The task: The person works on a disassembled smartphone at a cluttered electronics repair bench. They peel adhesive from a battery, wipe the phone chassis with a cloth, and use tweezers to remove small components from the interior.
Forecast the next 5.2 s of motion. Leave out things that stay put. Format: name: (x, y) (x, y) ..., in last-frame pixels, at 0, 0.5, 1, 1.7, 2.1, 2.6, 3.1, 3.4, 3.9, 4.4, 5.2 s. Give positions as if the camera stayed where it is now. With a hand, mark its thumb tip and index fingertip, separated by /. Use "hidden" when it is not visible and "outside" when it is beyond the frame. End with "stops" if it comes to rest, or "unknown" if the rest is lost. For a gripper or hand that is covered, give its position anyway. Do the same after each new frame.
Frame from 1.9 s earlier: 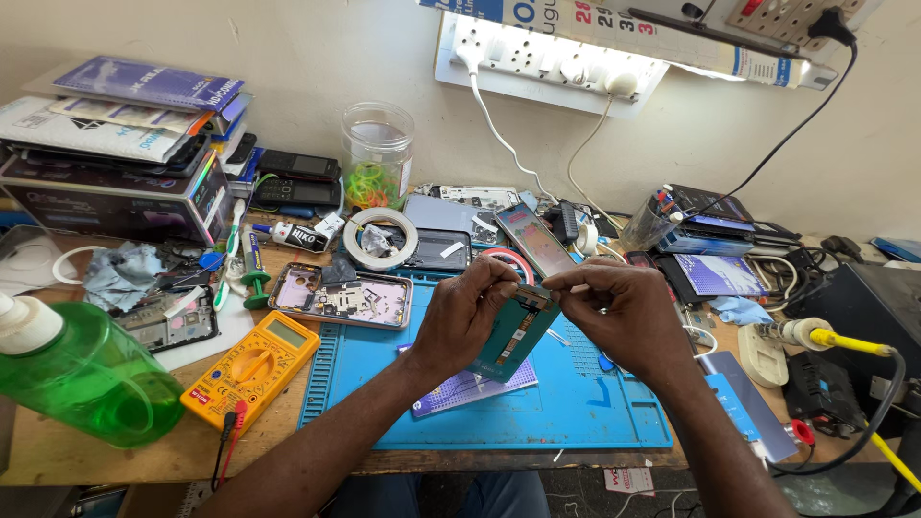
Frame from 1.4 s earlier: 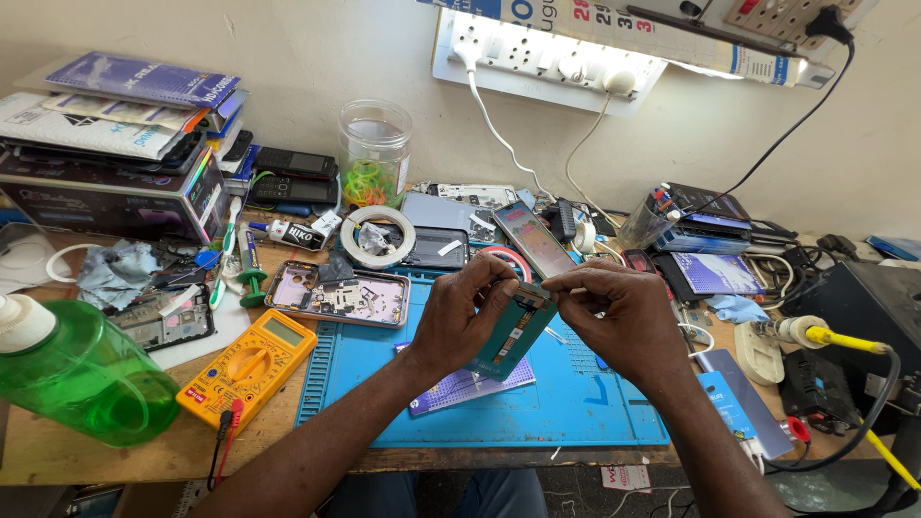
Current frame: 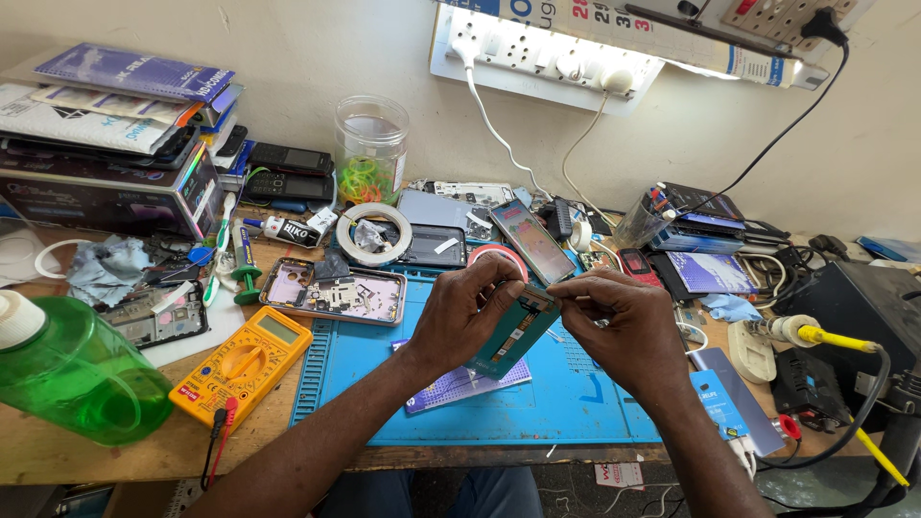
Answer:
right hand: (562, 306)/(554, 287) (561, 301)/(560, 290) (558, 307)/(562, 300) (555, 300)/(553, 281) (532, 288)/(535, 279) (537, 294)/(537, 280) (534, 291)/(535, 283) (542, 296)/(541, 289) (546, 295)/(548, 289) (552, 301)/(553, 290) (555, 308)/(556, 300)

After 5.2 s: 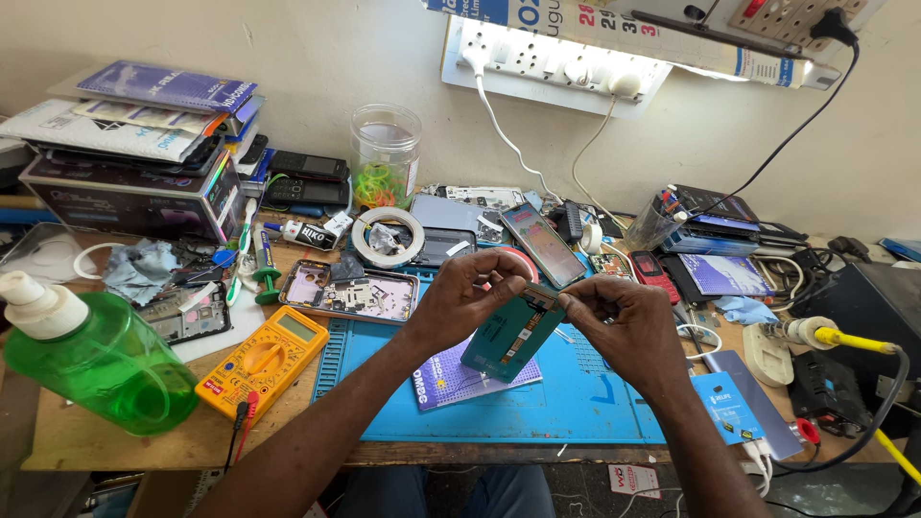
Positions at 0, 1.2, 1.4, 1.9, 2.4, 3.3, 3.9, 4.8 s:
right hand: (562, 304)/(563, 297) (575, 306)/(571, 300) (572, 307)/(568, 300) (552, 318)/(556, 315) (558, 320)/(561, 293) (560, 296)/(561, 291) (566, 288)/(570, 282) (565, 290)/(567, 284)

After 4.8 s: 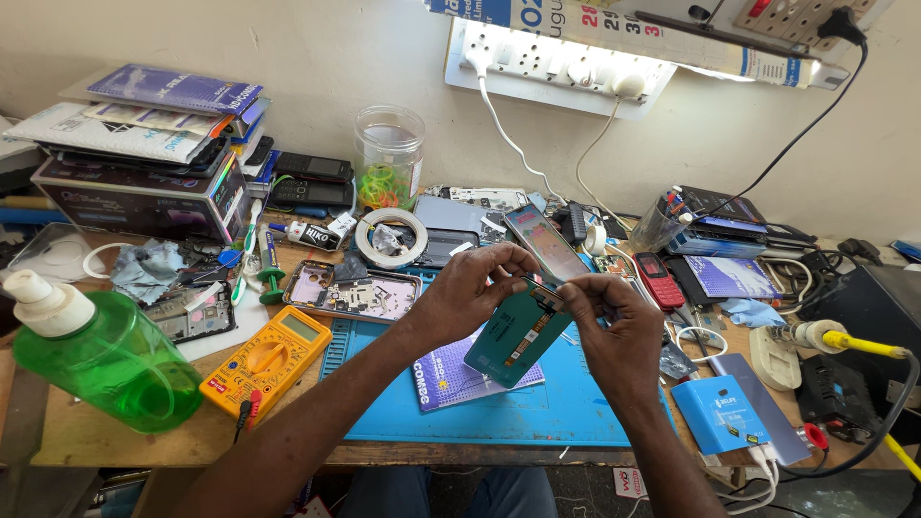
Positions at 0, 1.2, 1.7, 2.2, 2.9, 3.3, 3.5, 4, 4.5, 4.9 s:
left hand: (523, 285)/(531, 273) (528, 279)/(526, 279) (513, 278)/(523, 273) (525, 291)/(523, 290) (528, 290)/(529, 291) (524, 300)/(524, 280) (525, 295)/(521, 271) (528, 292)/(529, 289) (521, 291)/(523, 288) (519, 292)/(519, 270)
right hand: (564, 290)/(567, 285) (559, 297)/(564, 290) (571, 285)/(577, 269) (525, 288)/(517, 235) (527, 314)/(539, 303) (579, 299)/(581, 292) (583, 297)/(584, 285) (557, 301)/(551, 288) (559, 302)/(547, 280) (569, 299)/(544, 274)

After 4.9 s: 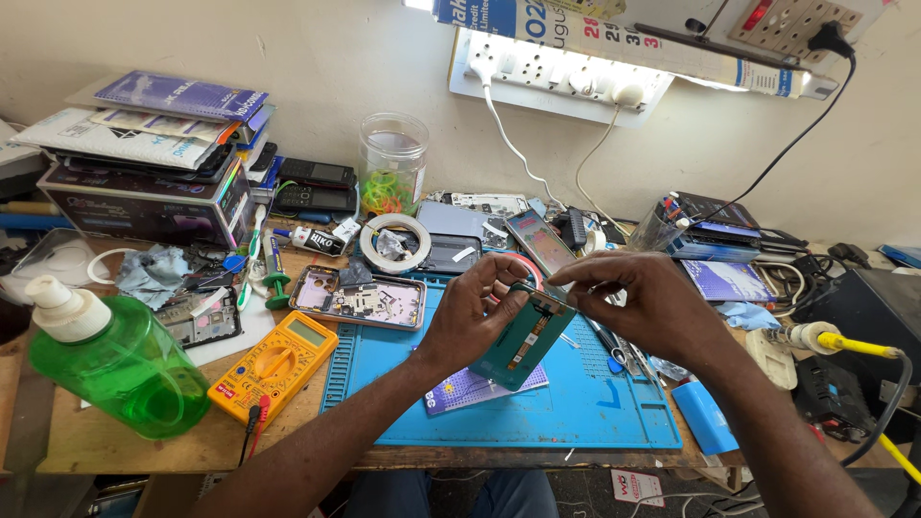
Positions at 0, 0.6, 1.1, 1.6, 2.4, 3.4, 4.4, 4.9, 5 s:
right hand: (577, 302)/(551, 278) (563, 305)/(532, 281) (565, 306)/(535, 288) (561, 307)/(533, 290) (562, 313)/(529, 290) (568, 304)/(565, 276) (567, 306)/(561, 288) (585, 318)/(583, 305) (582, 314)/(580, 305)

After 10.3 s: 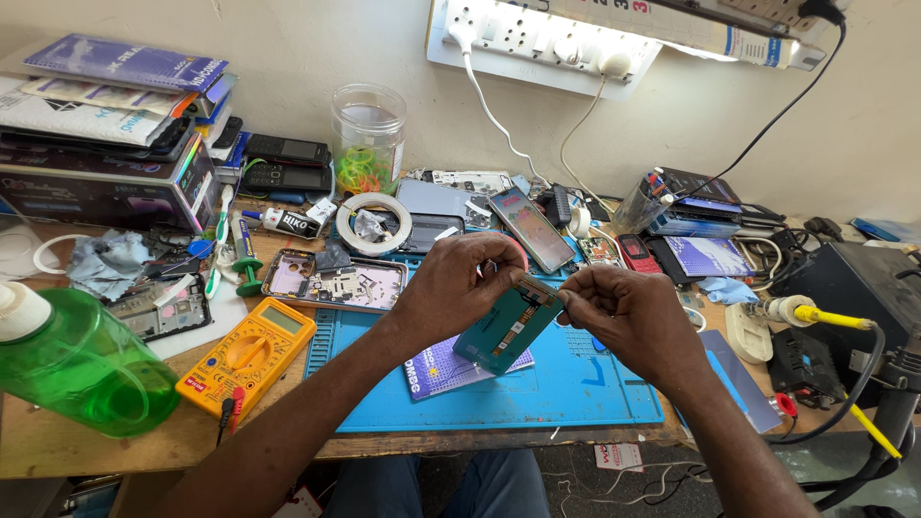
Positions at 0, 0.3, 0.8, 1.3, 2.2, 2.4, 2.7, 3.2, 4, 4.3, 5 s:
left hand: (520, 272)/(518, 269) (520, 275)/(515, 273) (520, 274)/(515, 272) (518, 272)/(513, 270) (515, 293)/(518, 278) (519, 291)/(521, 282) (517, 291)/(520, 282) (519, 291)/(521, 284) stops
right hand: (568, 300)/(565, 295) (569, 307)/(567, 302) (567, 306)/(566, 300) (568, 301)/(564, 293) (543, 295)/(544, 278) (540, 293)/(540, 277) (543, 296)/(539, 280) (535, 310)/(530, 280) (551, 291)/(546, 295) (543, 289)/(540, 298) (537, 290)/(539, 279)

